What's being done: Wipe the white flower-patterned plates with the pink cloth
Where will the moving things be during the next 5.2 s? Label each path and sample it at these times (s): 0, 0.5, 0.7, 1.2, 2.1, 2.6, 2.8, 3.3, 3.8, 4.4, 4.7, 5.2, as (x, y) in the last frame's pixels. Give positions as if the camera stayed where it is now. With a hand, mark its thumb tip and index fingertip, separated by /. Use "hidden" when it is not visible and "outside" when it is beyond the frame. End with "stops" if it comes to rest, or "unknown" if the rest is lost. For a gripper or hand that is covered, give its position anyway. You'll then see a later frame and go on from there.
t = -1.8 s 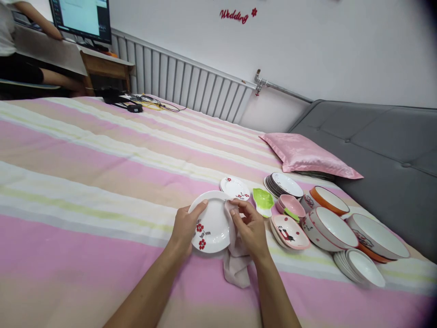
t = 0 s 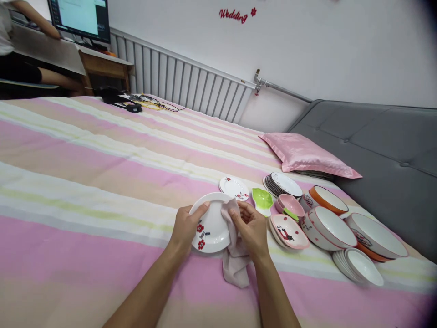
white plate with red flowers: (212, 223) (213, 229) (213, 229) (209, 219) (211, 219) (212, 223) (214, 226) (215, 226) (207, 215) (216, 210) (215, 226) (211, 236)
left hand: (210, 203)/(210, 215) (215, 208)/(207, 224) (215, 209)/(208, 224) (205, 201)/(208, 209) (205, 202)/(209, 210) (210, 204)/(206, 219) (214, 207)/(205, 224) (212, 206)/(211, 219) (200, 200)/(203, 203) (210, 204)/(212, 207) (215, 210)/(217, 205) (217, 218)/(219, 226)
right hand: (232, 210)/(232, 202) (230, 211)/(227, 206) (231, 211)/(227, 206) (231, 210)/(225, 206) (236, 208)/(243, 203) (237, 208)/(239, 204) (236, 209)/(238, 205) (234, 210)/(236, 202) (228, 214)/(227, 210) (234, 210)/(231, 206) (233, 215)/(229, 210) (225, 220)/(222, 214)

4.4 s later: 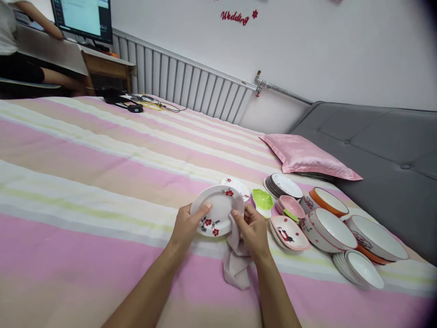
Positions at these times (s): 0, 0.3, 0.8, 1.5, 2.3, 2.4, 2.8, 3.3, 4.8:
white plate with red flowers: (217, 210) (217, 226) (213, 236) (215, 223) (205, 212) (205, 212) (206, 213) (203, 212) (199, 208)
left hand: (211, 204)/(214, 207) (216, 211)/(219, 205) (219, 219)/(220, 227) (212, 204)/(213, 206) (199, 195)/(198, 193) (199, 195)/(198, 193) (199, 195)/(198, 194) (197, 195)/(196, 193) (189, 195)/(189, 194)
right hand: (235, 211)/(232, 207) (235, 215)/(231, 211) (227, 220)/(223, 215) (232, 213)/(228, 209) (226, 217)/(234, 194) (226, 216)/(233, 195) (233, 213)/(229, 204) (222, 224)/(217, 220) (217, 225)/(211, 222)

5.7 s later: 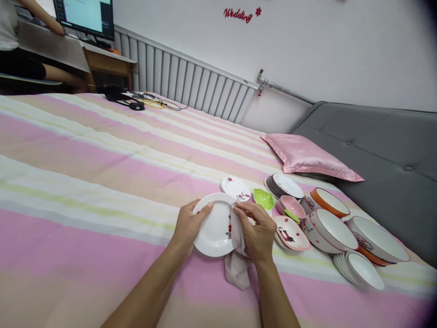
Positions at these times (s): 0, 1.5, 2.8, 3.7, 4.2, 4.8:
white plate with red flowers: (216, 225) (215, 216) (227, 222) (228, 222) (227, 216) (219, 203)
left hand: (215, 202)/(215, 202) (211, 200)/(211, 202) (226, 223)/(227, 214) (225, 226)/(229, 215) (227, 221)/(229, 212) (221, 209)/(221, 204)
right hand: (239, 210)/(238, 204) (235, 210)/(233, 209) (247, 209)/(243, 202) (246, 208)/(246, 199) (244, 208)/(243, 200) (237, 207)/(230, 204)

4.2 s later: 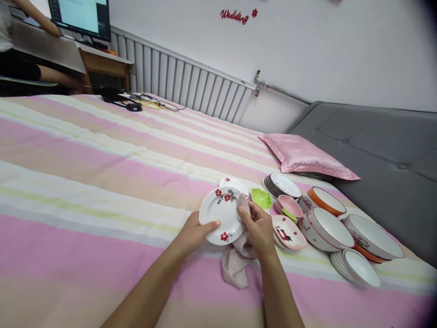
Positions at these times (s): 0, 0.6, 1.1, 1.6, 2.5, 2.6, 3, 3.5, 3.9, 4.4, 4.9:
white plate with red flowers: (223, 216) (215, 204) (214, 198) (222, 227) (222, 218) (220, 213) (215, 202) (215, 200) (223, 220) (223, 229) (214, 213)
pink cloth: (237, 255) (232, 250) (231, 249) (237, 267) (236, 261) (235, 258) (232, 255) (231, 254) (236, 261) (235, 271) (235, 255)
left hand: (223, 221)/(225, 213) (216, 209)/(217, 204) (217, 208)/(215, 198) (219, 227)/(226, 220) (221, 219)/(226, 215) (219, 215)/(223, 210) (215, 207)/(216, 201) (214, 207)/(215, 202) (222, 221)/(227, 216) (219, 230)/(225, 229) (212, 214)/(217, 207)
right hand: (240, 208)/(239, 200) (233, 207)/(226, 204) (229, 208)/(223, 205) (240, 210)/(234, 200) (242, 207)/(238, 209) (240, 207)/(235, 204) (234, 206)/(227, 205) (234, 207)/(227, 199) (243, 207)/(240, 209) (241, 209)/(236, 193) (236, 212)/(229, 200)

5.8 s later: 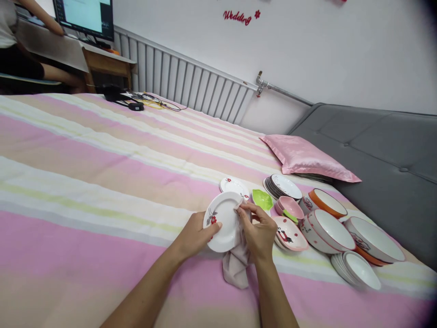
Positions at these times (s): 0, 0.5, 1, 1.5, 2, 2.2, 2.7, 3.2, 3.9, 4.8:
white plate with red flowers: (223, 221) (222, 216) (222, 214) (225, 224) (223, 215) (222, 211) (216, 202) (226, 209) (222, 218) (221, 201)
pink cloth: (236, 259) (237, 253) (237, 254) (237, 259) (236, 255) (236, 253) (229, 247) (239, 253) (237, 250) (232, 246)
left hand: (222, 223)/(224, 226) (220, 217)/(222, 222) (220, 216)/(222, 217) (220, 226)/(223, 231) (221, 216)/(223, 217) (219, 214)/(221, 217) (216, 209)/(216, 215) (225, 221)/(225, 218) (213, 225)/(214, 230) (221, 211)/(222, 203)
right hand: (242, 209)/(242, 207) (241, 209)/(241, 207) (238, 211)/(240, 210) (241, 209)/(244, 208) (240, 209)/(243, 209) (237, 208)/(242, 209) (229, 210)/(240, 217) (241, 209)/(246, 203) (241, 212)/(241, 205) (236, 207)/(236, 203)

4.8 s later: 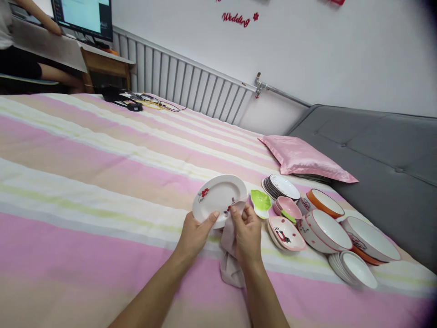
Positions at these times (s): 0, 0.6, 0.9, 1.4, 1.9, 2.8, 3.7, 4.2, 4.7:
white plate with red flowers: (219, 201) (223, 214) (220, 220) (220, 211) (218, 212) (213, 208) (217, 213) (198, 200) (200, 201)
pink cloth: (230, 246) (237, 250) (236, 252) (236, 248) (233, 254) (245, 243) (245, 243) (245, 243) (238, 236)
left hand: (219, 211)/(220, 204) (214, 218)/(215, 220) (211, 220)/(214, 225) (216, 214)/(217, 214) (214, 211)/(217, 208) (207, 201)/(213, 204) (211, 205)/(214, 215) (185, 194)/(194, 198) (187, 194)/(196, 207)
right hand: (234, 208)/(234, 204) (242, 210)/(240, 206) (237, 212)/(237, 207) (238, 209)/(236, 202) (238, 208)/(245, 189) (207, 226)/(207, 200) unknown

